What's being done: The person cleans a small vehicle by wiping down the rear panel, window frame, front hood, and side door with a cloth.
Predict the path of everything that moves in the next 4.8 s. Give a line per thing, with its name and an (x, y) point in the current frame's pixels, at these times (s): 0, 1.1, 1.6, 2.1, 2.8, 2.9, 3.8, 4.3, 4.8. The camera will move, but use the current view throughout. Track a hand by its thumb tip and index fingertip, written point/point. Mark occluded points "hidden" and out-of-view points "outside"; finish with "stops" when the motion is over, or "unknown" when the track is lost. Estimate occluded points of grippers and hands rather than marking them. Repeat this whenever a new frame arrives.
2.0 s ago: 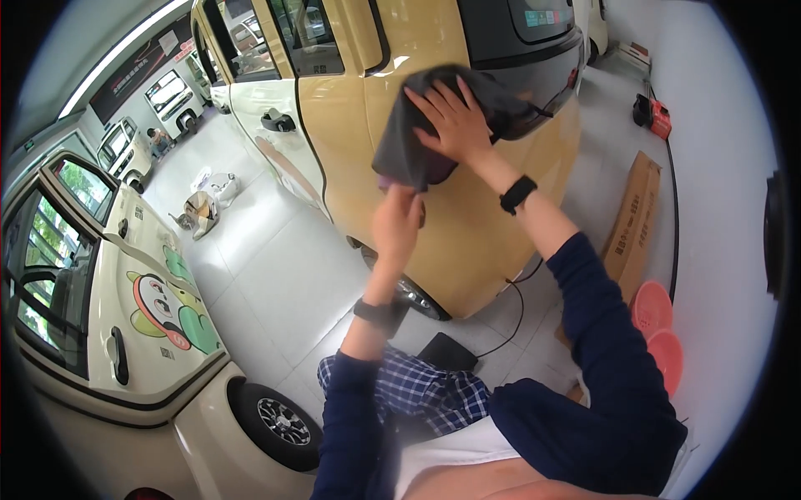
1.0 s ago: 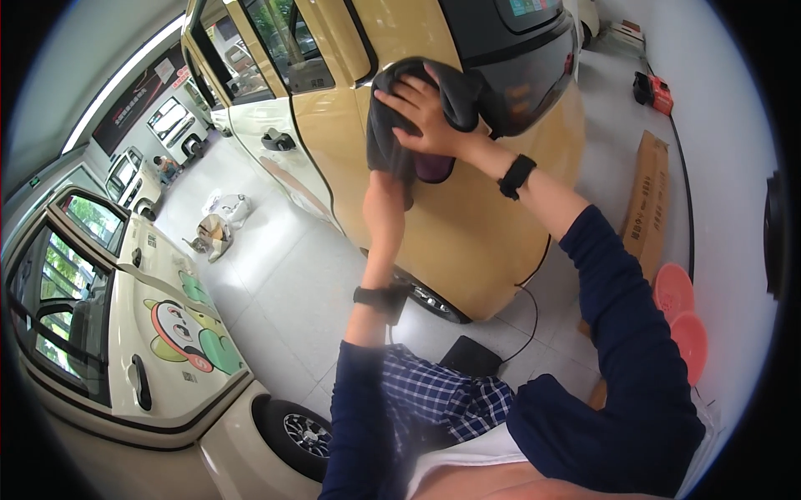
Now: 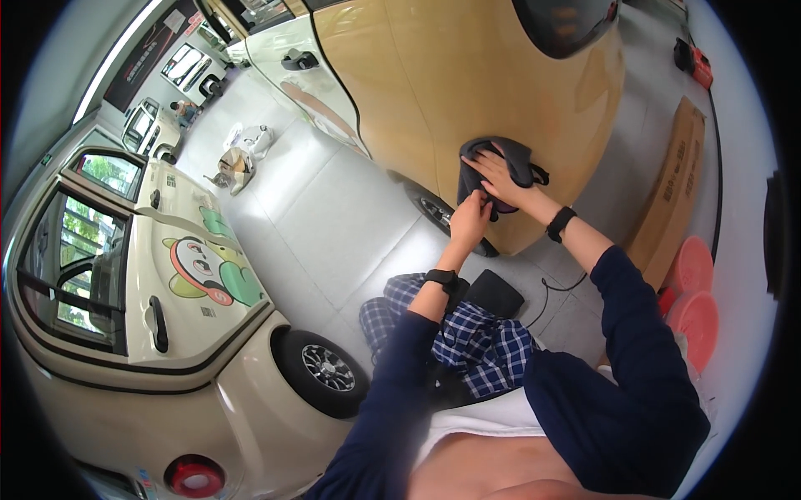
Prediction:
dark gray and purple cloth: (496, 172) (487, 135) (474, 180) (410, 235) (391, 251) (398, 250) (379, 285) (326, 279) (319, 252)
left hand: (492, 210)/(482, 203) (458, 166)/(453, 156) (470, 228)/(470, 196) (427, 243)/(417, 222) (395, 257)/(393, 244) (401, 256)/(399, 243) (376, 292)/(376, 276) (330, 280)/(320, 277) (317, 264)/(317, 254)
right hand: (482, 184)/(466, 159) (497, 154)/(483, 128) (497, 187)/(477, 160) (423, 253)/(396, 233) (599, 307)/(585, 260) (609, 318)/(602, 263) (572, 403)/(571, 377) (614, 396)/(616, 372) (511, 303)/(505, 290)

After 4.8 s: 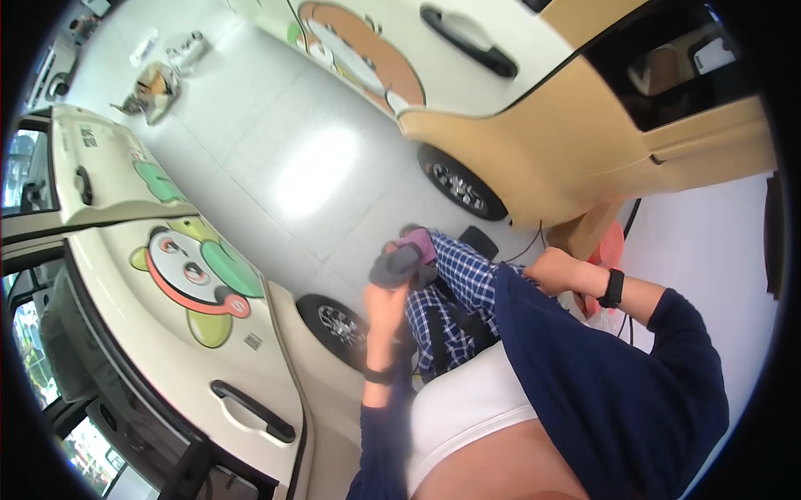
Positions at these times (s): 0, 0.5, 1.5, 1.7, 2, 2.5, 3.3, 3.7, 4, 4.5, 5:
dark gray and purple cloth: (403, 260) (491, 213) outside outside outside outside outside outside outside (506, 10) (520, 1)
left hand: (408, 275)/(397, 260) (477, 234)/(473, 208) outside outside outside outside outside outside outside outside outside
right hand: (541, 295)/(535, 283) (482, 255)/(482, 231) (474, 14)/(492, 22) (503, 4)/(517, 21) outside outside outside outside outside (495, 7)/outside (495, 19)/(546, 9)

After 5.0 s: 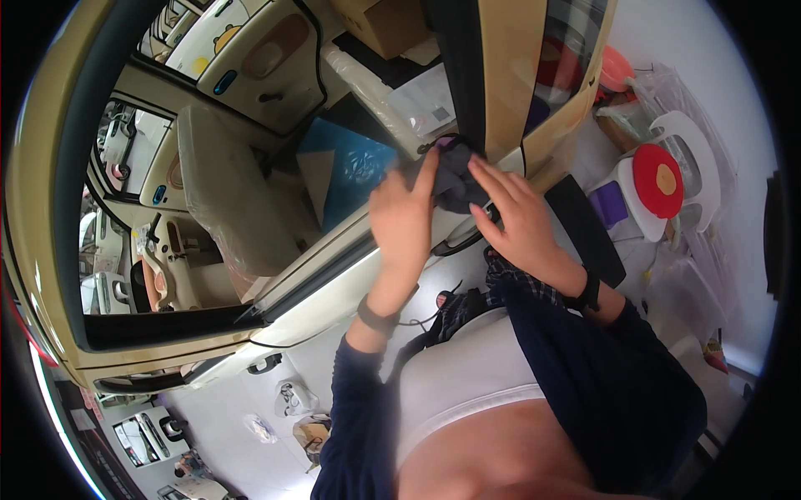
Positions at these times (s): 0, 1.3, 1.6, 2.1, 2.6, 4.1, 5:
dark gray and purple cloth: (451, 175) (405, 220) (416, 210) (412, 216) (374, 233) (458, 167) (438, 73)
left hand: (421, 199)/(431, 155) (402, 189)/(401, 180) (427, 174)/(434, 159) (413, 181)/(415, 169) (380, 202)/(380, 194) (442, 147)/(445, 129) outside
right hand: (478, 216)/(478, 165) (438, 247)/(430, 196) (451, 233)/(444, 192) (449, 236)/(443, 196) (390, 236)/(392, 213) (482, 157)/(482, 145) (473, 30)/(491, 20)

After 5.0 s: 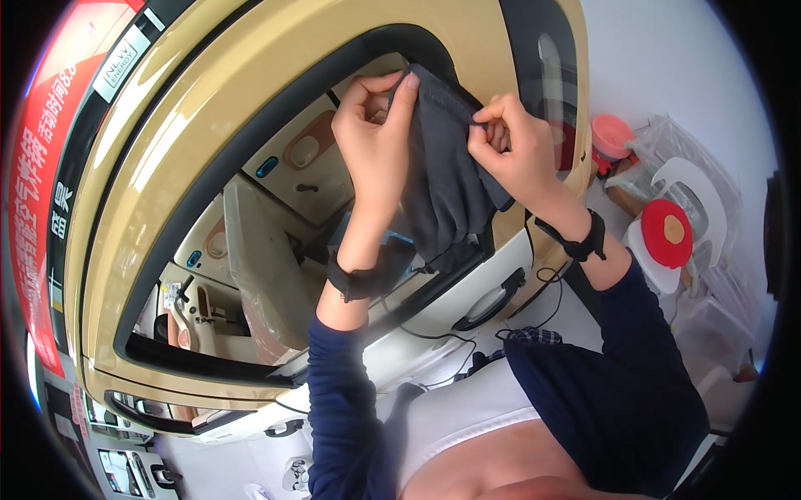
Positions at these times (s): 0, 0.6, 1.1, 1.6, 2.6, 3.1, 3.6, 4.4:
dark gray and purple cloth: (448, 169) (459, 240) (353, 336) (337, 324) (385, 287) (454, 247) (457, 240) (373, 305)
left hand: (412, 83)/(402, 86) (435, 239)/(430, 237) (332, 351)/(317, 336) (305, 326)/(291, 317) (325, 306)/(326, 315) (397, 254)/(396, 271) (391, 260)/(387, 276) (327, 328)/(321, 331)
right hand: (472, 131)/(484, 121) (483, 219)/(477, 210) (376, 289)/(365, 283) (352, 302)/(347, 292) (346, 319)/(350, 315) (410, 257)/(420, 258) (406, 270)/(410, 263) (334, 330)/(332, 324)

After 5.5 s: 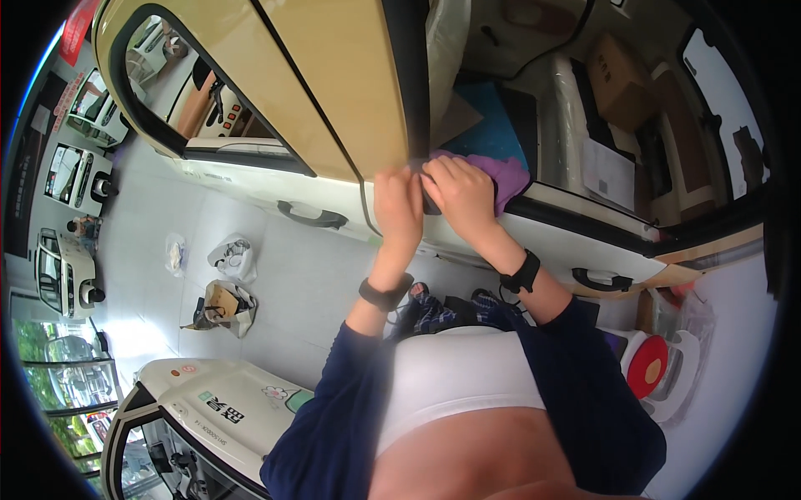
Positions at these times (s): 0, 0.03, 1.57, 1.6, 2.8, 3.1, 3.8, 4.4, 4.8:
dark gray and purple cloth: (476, 181) (476, 182) (459, 175) (458, 176) (413, 91) (423, 145) (435, 250) (406, 267) (410, 264)
left hand: (413, 175)/(404, 172) (413, 178)/(404, 175) (420, 181)/(411, 174) (418, 186)/(411, 180) (383, 51)/(370, 54) (400, 114)/(391, 113) (421, 238)/(413, 234) (417, 300)/(400, 276) (390, 283)/(389, 259)
right hand: (426, 177)/(430, 170) (426, 179)/(430, 172) (432, 182)/(437, 174) (429, 187)/(436, 179) (418, 58)/(425, 44) (425, 120)/(432, 108) (425, 239)/(431, 240) (412, 271)/(408, 258) (404, 264)/(393, 252)

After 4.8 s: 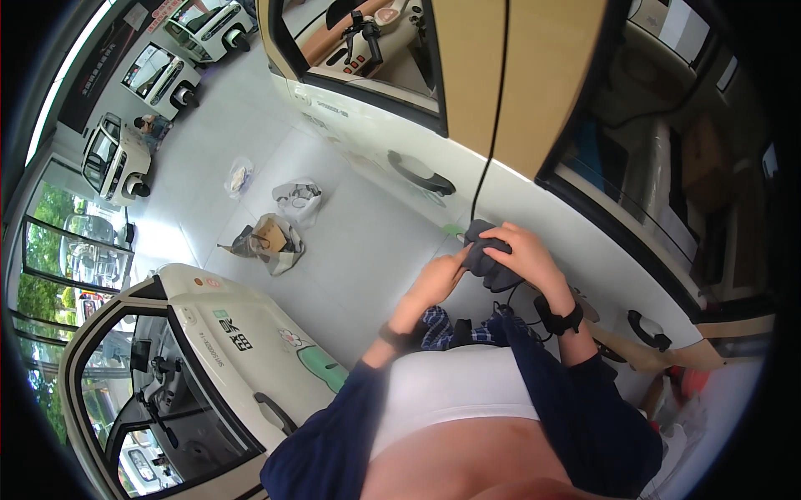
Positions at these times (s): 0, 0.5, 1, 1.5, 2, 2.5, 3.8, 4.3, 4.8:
dark gray and purple cloth: (491, 256) (431, 235) (371, 184) (389, 119) (404, 138) (416, 143) (423, 143) (382, 127) (355, 111)
left hand: (463, 269)/(470, 246) (361, 265)/(359, 250) (350, 222)/(343, 200) (352, 97)/(354, 90) (309, 215)/(321, 209) (251, 250)/(257, 253) (270, 221)/(272, 225) (294, 153)/(304, 140) (337, 122)/(337, 113)
right hand: (488, 253)/(482, 239) (429, 218)/(431, 213) (370, 178)/(367, 169) (427, 95)/(427, 90) (435, 123)/(459, 138) (448, 125)/(472, 143) (445, 136)/(470, 131) (385, 120)/(394, 109) (344, 115)/(347, 106)

